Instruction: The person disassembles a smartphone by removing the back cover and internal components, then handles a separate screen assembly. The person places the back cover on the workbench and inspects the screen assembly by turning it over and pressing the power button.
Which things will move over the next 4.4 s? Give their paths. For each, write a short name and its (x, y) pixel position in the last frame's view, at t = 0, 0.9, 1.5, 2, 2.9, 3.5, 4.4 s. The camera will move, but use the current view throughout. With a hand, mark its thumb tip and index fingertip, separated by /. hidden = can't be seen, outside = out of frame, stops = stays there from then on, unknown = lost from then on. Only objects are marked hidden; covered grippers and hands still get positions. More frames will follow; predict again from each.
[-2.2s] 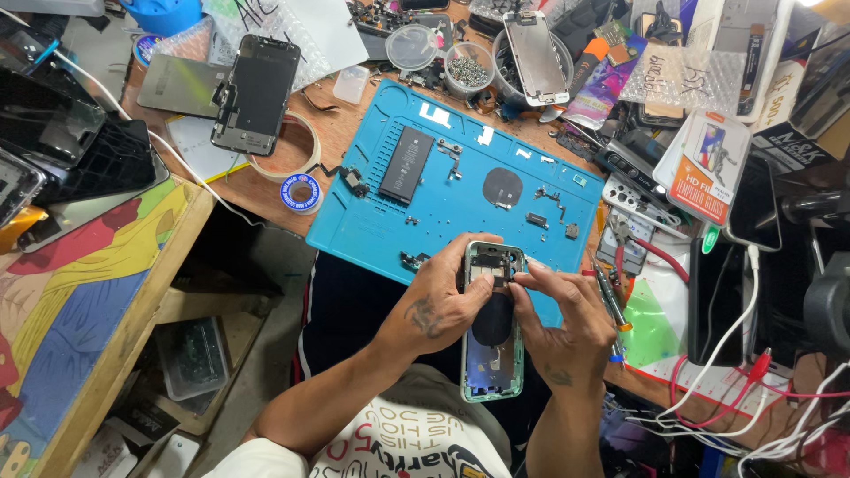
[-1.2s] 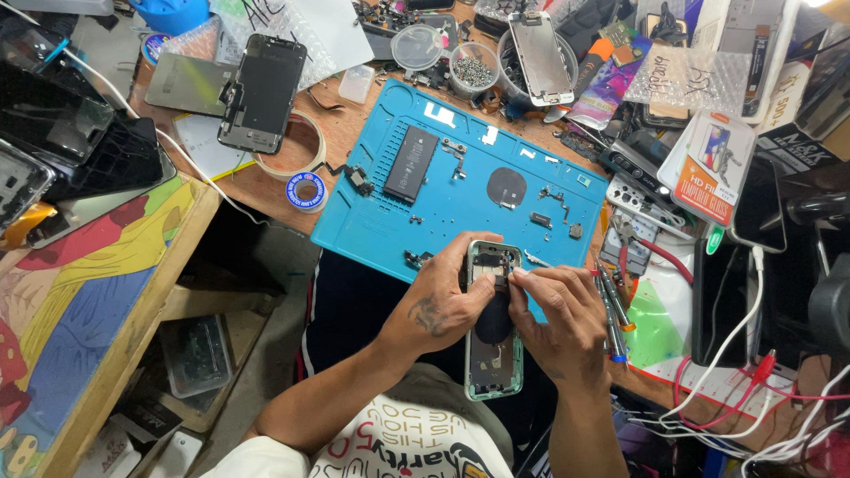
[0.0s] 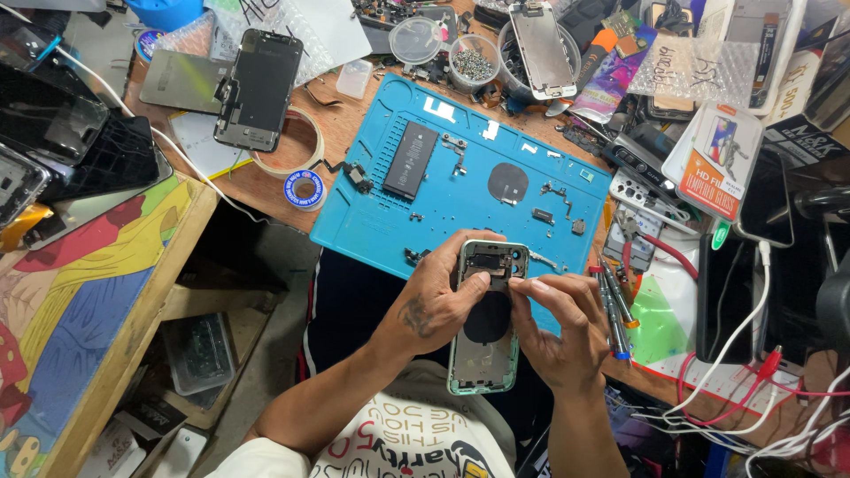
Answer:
left hand: (486, 273)/(504, 243) (490, 260)/(504, 250) (488, 257)/(504, 247) (489, 261)/(502, 250) (490, 253)/(501, 255) (491, 254)/(498, 249) (495, 263)/(497, 248)
right hand: (512, 285)/(536, 285) (516, 285)/(550, 269) (528, 289)/(566, 259) (523, 286)/(561, 257) (522, 280)/(551, 256) (512, 278)/(520, 264) (524, 278)/(529, 277)

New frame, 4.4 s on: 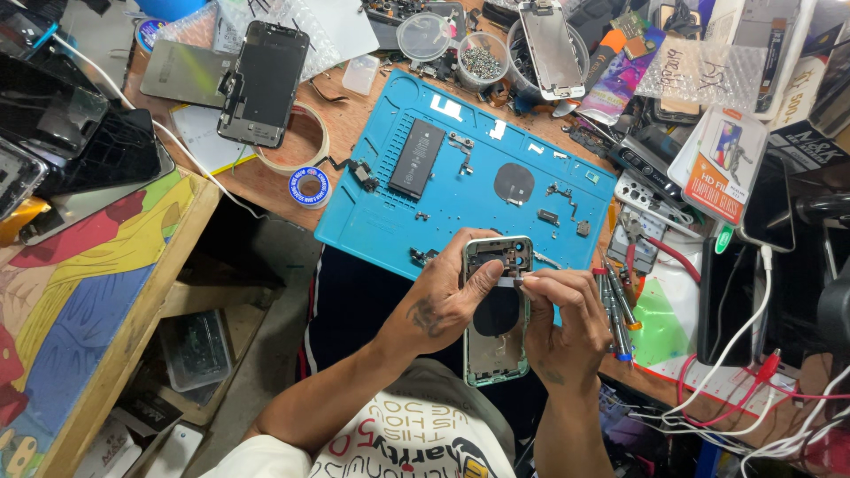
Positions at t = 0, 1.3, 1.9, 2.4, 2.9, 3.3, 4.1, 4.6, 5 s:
left hand: (501, 263)/(502, 248) (494, 279)/(505, 267) (507, 305)/(512, 284) (502, 296)/(506, 289) (503, 289)/(501, 278) (502, 293)/(506, 284) (496, 289)/(504, 274) (498, 273)/(501, 268) (503, 271)/(500, 265)
right hand: (529, 279)/(535, 278) (524, 285)/(558, 242) (518, 291)/(528, 259) (517, 287)/(524, 262) (519, 286)/(527, 251) (518, 287)/(525, 262) (518, 282)/(529, 245) (518, 290)/(534, 240) (515, 278)/(526, 244)

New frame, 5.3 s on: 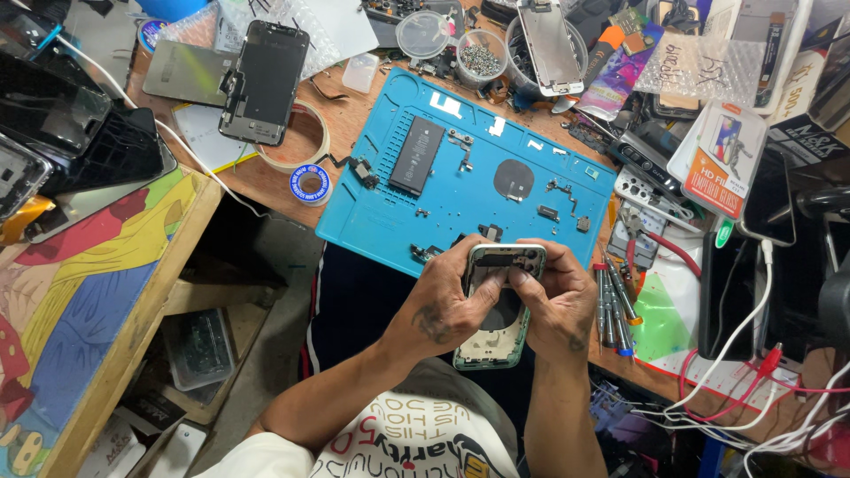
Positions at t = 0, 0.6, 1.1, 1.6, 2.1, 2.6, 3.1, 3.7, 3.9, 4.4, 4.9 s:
mint green phone back housing: (498, 305) (498, 304) (498, 305) (497, 305) (495, 315) (514, 323) (515, 322) (504, 293) (507, 292) (519, 287) (528, 275)
left hand: (500, 275)/(500, 270) (502, 278)/(502, 264) (501, 283)/(506, 270) (498, 281)/(503, 269) (495, 262)/(502, 259) (484, 239)/(506, 221) (476, 228)/(499, 234) (495, 282)/(503, 246) (497, 283)/(505, 244) (503, 290)/(509, 256) (510, 288)/(516, 254)
right hand: (518, 273)/(524, 247) (519, 271)/(525, 250) (519, 274)/(524, 251) (518, 274)/(524, 251) (524, 297)/(540, 236) (536, 294)/(540, 234) (548, 291)/(533, 237) (537, 287)/(566, 233) (535, 291)/(567, 233) (538, 292)/(571, 236) (535, 306)/(540, 274)

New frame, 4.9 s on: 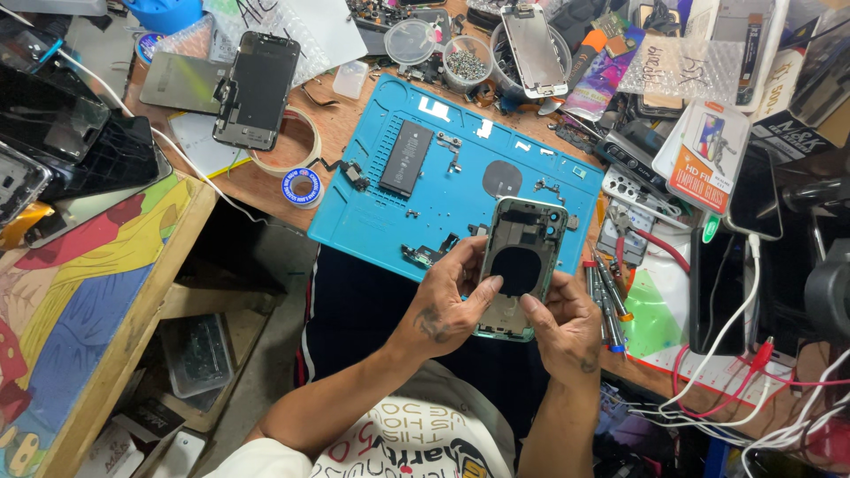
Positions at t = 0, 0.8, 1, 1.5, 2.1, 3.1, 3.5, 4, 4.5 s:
mint green phone back housing: (518, 270) (521, 262) (522, 264) (520, 266) (526, 277) (533, 266) (545, 256) (552, 268) (557, 267)
left hand: (499, 281)/(504, 249) (498, 281)/(503, 266) (497, 278)/(504, 265) (496, 272)/(499, 266) (505, 278)/(498, 279) (511, 277)/(512, 268) (533, 289)/(528, 261) (540, 305)/(557, 272) (541, 311)/(530, 249)
right hand: (526, 300)/(531, 270) (562, 286)/(544, 260) (555, 290)/(541, 263) (551, 293)/(543, 264) (527, 293)/(537, 290) (530, 283)/(568, 255) (547, 297)/(558, 257) (586, 294)/(552, 245) (611, 286)/(562, 239)

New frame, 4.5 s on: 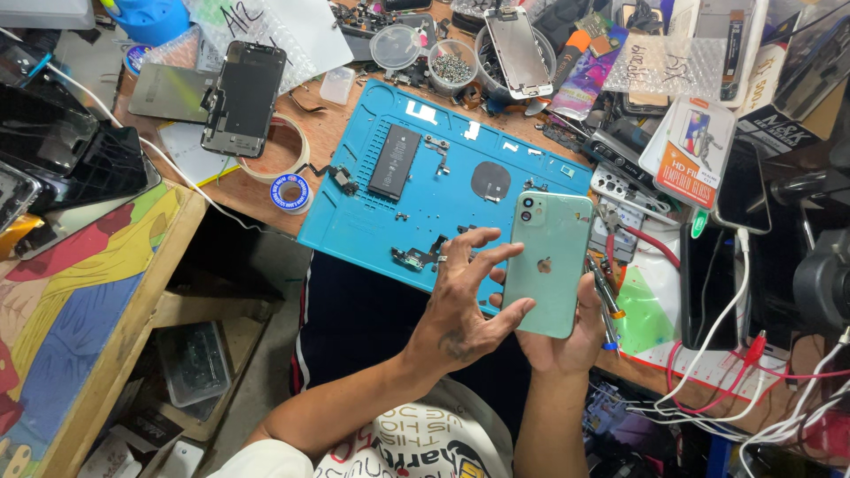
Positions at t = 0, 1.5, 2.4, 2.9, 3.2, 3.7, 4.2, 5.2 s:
mint green phone back housing: (546, 264) (546, 273) (543, 286) (518, 275) (514, 276) (512, 279) (500, 313) (501, 329)
left hand: (530, 308)/(517, 247) (524, 300)/(520, 256) (508, 263)/(506, 222) (466, 244)/(513, 234) (473, 243)/(505, 242) (468, 245)/(505, 240) (484, 283)/(499, 266) (489, 285)/(496, 237)
right hand: (599, 282)/(550, 237) (600, 282)/(558, 246) (591, 304)/(539, 260) (484, 310)/(529, 269) (480, 311)/(523, 269) (478, 311)/(521, 269) (521, 304)/(550, 276) (518, 290)/(523, 269)

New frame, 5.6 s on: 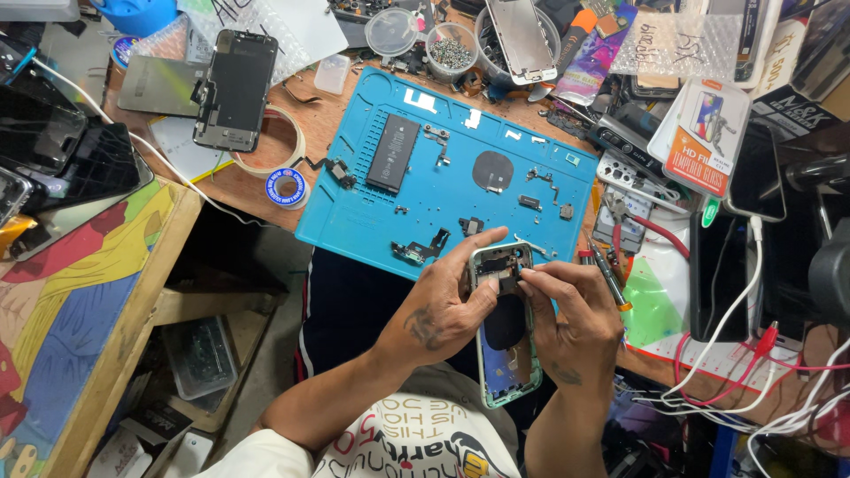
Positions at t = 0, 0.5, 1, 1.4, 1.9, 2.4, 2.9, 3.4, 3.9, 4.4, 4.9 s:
left hand: (493, 282)/(502, 233) (486, 279)/(493, 233) (487, 284)/(498, 236) (486, 283)/(496, 238) (482, 279)/(492, 235) (479, 288)/(487, 225) (486, 281)/(499, 242) (489, 284)/(505, 243) (488, 285)/(505, 242) (491, 285)/(508, 244) (488, 294)/(513, 248)
right hand: (524, 281)/(530, 269) (537, 284)/(557, 269) (517, 289)/(525, 274) (517, 286)/(522, 277) (513, 287)/(522, 284) (510, 310)/(521, 306) (521, 301)/(536, 290) (523, 301)/(536, 289) (520, 305)/(535, 292) (518, 309)/(536, 296) (525, 303)/(531, 295)

